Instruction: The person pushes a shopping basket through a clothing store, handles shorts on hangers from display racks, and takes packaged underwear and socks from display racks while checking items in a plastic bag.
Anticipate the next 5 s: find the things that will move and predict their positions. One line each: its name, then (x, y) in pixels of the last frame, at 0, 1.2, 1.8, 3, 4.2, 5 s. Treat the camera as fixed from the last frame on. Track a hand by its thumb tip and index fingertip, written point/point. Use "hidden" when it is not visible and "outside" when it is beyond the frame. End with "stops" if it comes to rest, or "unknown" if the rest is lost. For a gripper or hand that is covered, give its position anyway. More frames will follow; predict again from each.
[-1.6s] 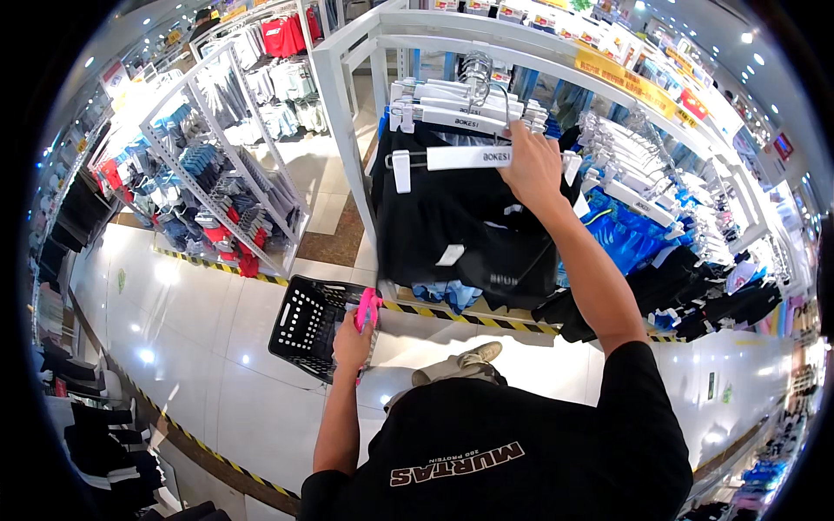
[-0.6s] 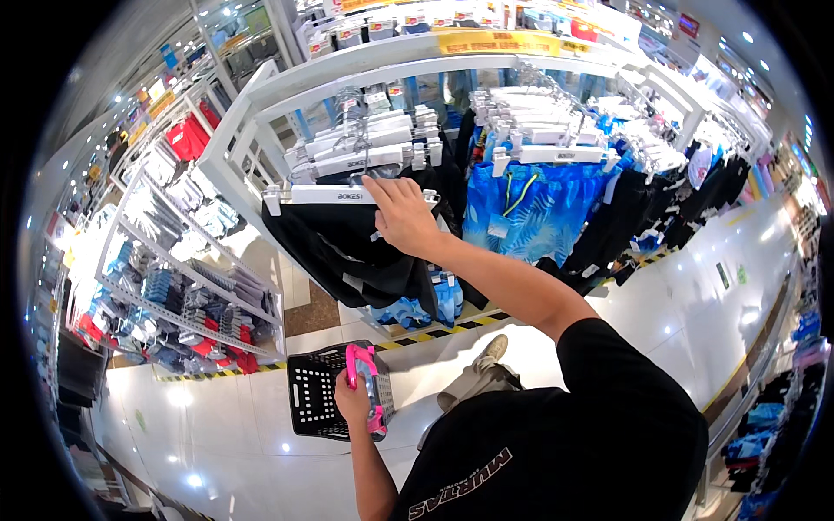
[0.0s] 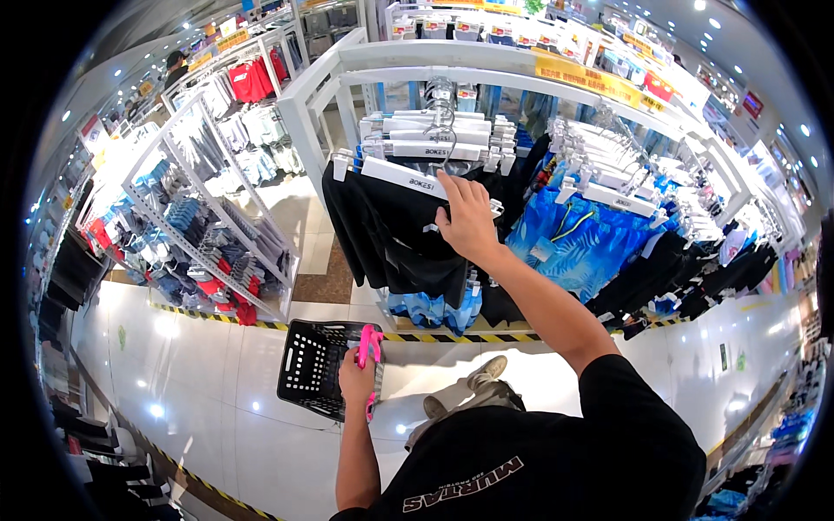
black shopping basket with pink handle: (327, 369) (376, 373) (394, 377) (408, 381) (408, 381) (365, 381)
black shorts on white hanger: (397, 228) (414, 237) stops
blue leaf-print shorts on white hanger: (580, 244) (584, 242) (610, 261) (623, 300) (595, 306) (571, 229)
left hand: (371, 358)/(361, 354) (371, 360)/(359, 359) (390, 370)/(377, 361) (550, 374)/(545, 365) (495, 378)/(492, 377) (406, 375)/(387, 357)
right hand: (444, 211)/(443, 175) (618, 210)/(628, 195) (646, 240)/(656, 230) (680, 295)/(689, 289) (638, 234)/(646, 226) (626, 213)/(633, 194)

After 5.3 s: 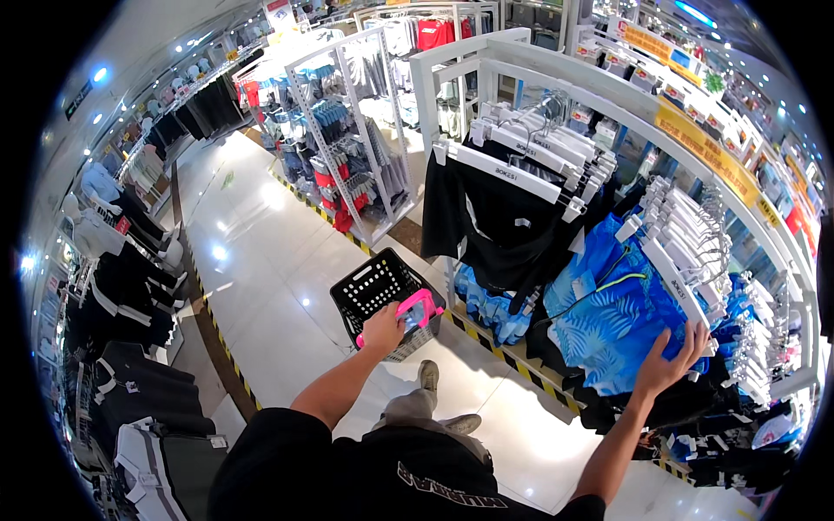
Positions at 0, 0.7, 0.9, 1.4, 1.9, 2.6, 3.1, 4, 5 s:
black shopping basket with pink handle: (383, 302) (363, 285) (354, 278) (344, 262) (341, 268) (341, 275) (326, 265) (277, 240) (256, 204)
blue leaf-print shorts on white hanger: (619, 313) (625, 330) stops
left hand: (404, 322)/(399, 306) (394, 308)/(390, 302) (392, 303)/(388, 297) (361, 297)/(359, 293) (368, 305)/(365, 301) (389, 299)/(385, 296) (367, 273)/(363, 275) (305, 241)/(305, 241) (257, 242)/(257, 240)
right hand: (674, 334)/(691, 324) (418, 371)/(426, 358) (404, 333)/(411, 309) (388, 292)/(393, 287) (394, 294)/(399, 292) (404, 274)/(405, 269) (377, 249)/(380, 244) (317, 220)/(318, 216) (274, 231)/(274, 229)

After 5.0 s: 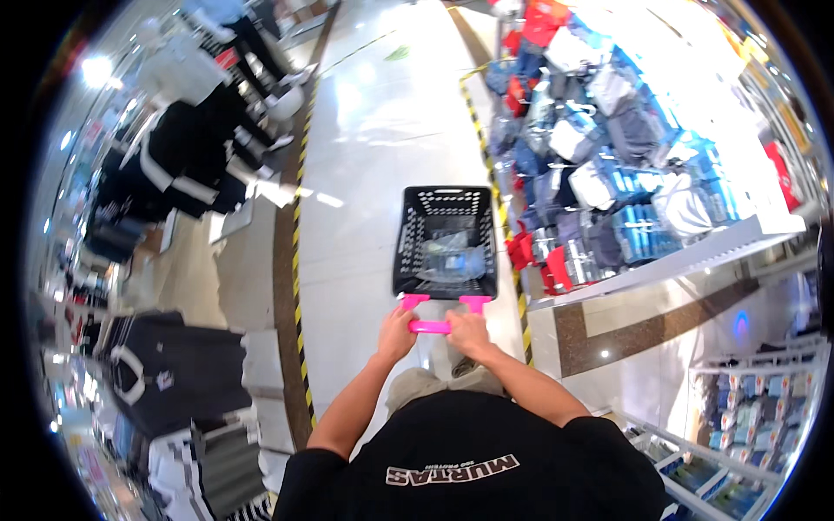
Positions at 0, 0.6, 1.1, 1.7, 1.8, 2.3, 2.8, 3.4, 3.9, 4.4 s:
black shopping basket with pink handle: (446, 244) (453, 192) (450, 164) (466, 155) (470, 154) (477, 149) stops
light gray underwear pack with blue card: (688, 198) (688, 198) (688, 198) (693, 201) (692, 194) (672, 201) (583, 221) (558, 214) (576, 210) (575, 216)
left hand: (419, 328)/(420, 322) (429, 237)/(429, 224) (427, 202)/(429, 194) (422, 168)/(422, 164) (422, 164)/(421, 160) (465, 153)/(470, 140) (539, 229)/(554, 232) (589, 193)/(572, 198) (573, 223)/(574, 228) (579, 207)/(567, 216)
right hand: (453, 328)/(454, 323) (450, 234)/(452, 230) (519, 195)/(539, 186) (703, 205)/(727, 243) (702, 203)/(720, 228) (693, 221)/(699, 222) (616, 236)/(637, 245) (580, 224)/(570, 214) (574, 224)/(564, 211) (582, 228)/(578, 215)

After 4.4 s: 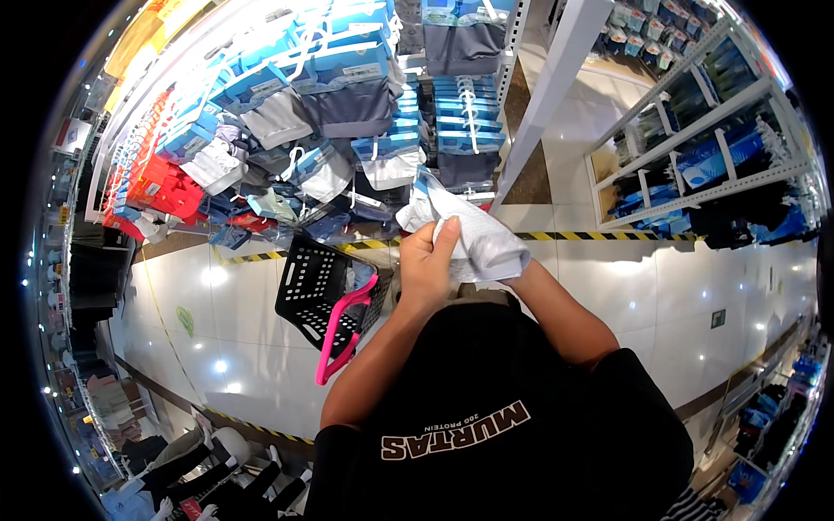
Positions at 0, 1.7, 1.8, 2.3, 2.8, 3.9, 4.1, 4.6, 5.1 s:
black shopping basket with pink handle: (331, 297) (305, 296) (298, 293) (278, 299) (251, 310) (251, 310) (251, 310) (251, 310) (259, 308)
light gray underwear pack with blue card: (469, 234) (484, 52) stops
dark gray underwear pack with blue card: (347, 94) (347, 94) (347, 94) (336, 96) (317, 232) (307, 292) (310, 295) (308, 292) (343, 203)
left hand: (456, 224)/(462, 240) (345, 324)/(337, 327) (342, 320)/(334, 323) (330, 312)/(322, 308) (315, 296)/(315, 274) (306, 307)/(312, 304) (309, 312)/(311, 308) (298, 305)/(296, 309) (310, 303)/(315, 296)
right hand: (469, 215)/(448, 212) (434, 150)/(446, 124) (408, 126)/(428, 92) (386, 68)/(394, 61) (361, 161)/(350, 158) (305, 289)/(297, 281) (302, 294)/(295, 283) (302, 293)/(293, 281) (374, 179)/(370, 164)

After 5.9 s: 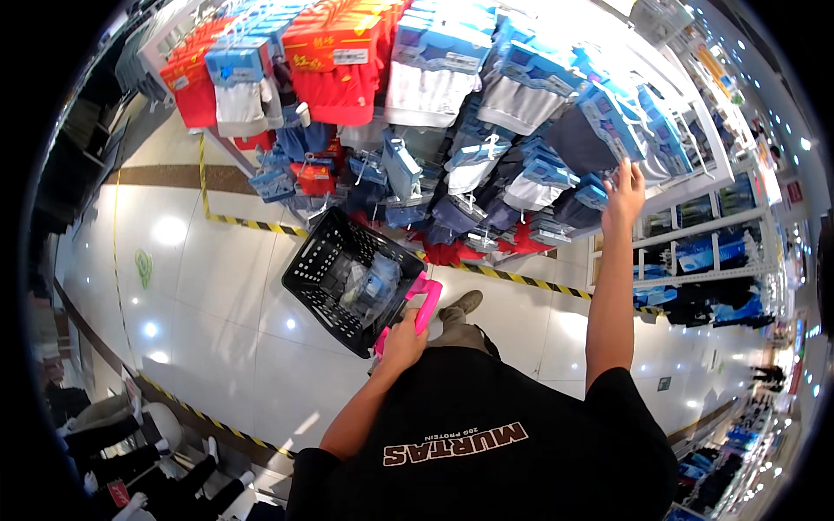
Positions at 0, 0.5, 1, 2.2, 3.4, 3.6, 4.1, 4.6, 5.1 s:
black shopping basket with pink handle: (356, 281) (327, 296) (317, 305) (324, 302) (324, 302) (324, 302) (325, 297) (309, 312) (327, 289)
white underwear pack with blue card: (472, 164) (472, 164) (466, 164) (456, 255) (463, 237) (486, 218) (480, 175) (474, 165) (474, 165)
left hand: (426, 328)/(419, 314) (391, 324)/(384, 311) (369, 337)/(362, 323) (418, 263)/(428, 267) (480, 304)/(477, 286) (431, 298)/(423, 282) (402, 311)/(385, 284) stops
right hand: (624, 164)/(628, 163) (523, 192)/(533, 181) (481, 165)/(495, 156) (507, 235)/(489, 228) (496, 242)/(487, 232) (509, 214)/(513, 205) (490, 167)/(497, 163) (480, 261)/(485, 259) (481, 330)/(485, 325)

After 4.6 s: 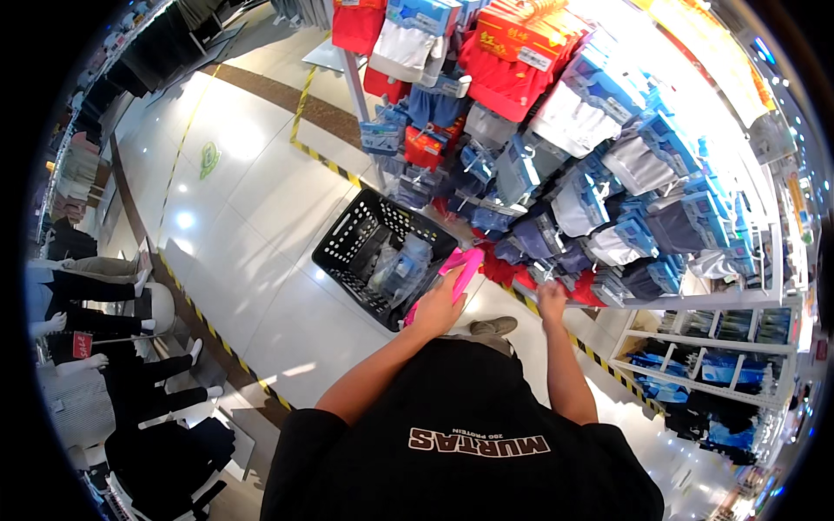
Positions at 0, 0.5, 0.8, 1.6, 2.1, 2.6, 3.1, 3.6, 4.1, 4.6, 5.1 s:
black shopping basket with pink handle: (387, 258) (412, 246) (420, 251) (466, 319) (489, 354) (533, 363) (567, 369) (586, 384) (591, 400) (617, 429) (638, 448)
left hand: (471, 297)/(465, 266) (470, 297)/(465, 268) (454, 295)/(450, 275) (487, 320)/(489, 309) (509, 343)/(504, 342) (554, 379)/(550, 378) (575, 392)/(570, 389) (577, 404)/(572, 401) (583, 419)/(579, 416) (611, 443)/(606, 440) (634, 457)/(632, 452)
right hand: (545, 290)/(549, 291) (515, 353)/(520, 350) (484, 346)/(489, 341) (491, 434)/(491, 434) (491, 456)/(490, 455) (491, 474)/(488, 474) (545, 491)/(542, 490) (518, 500)/(513, 498) (566, 511)/(563, 510) outside/(551, 520) outside

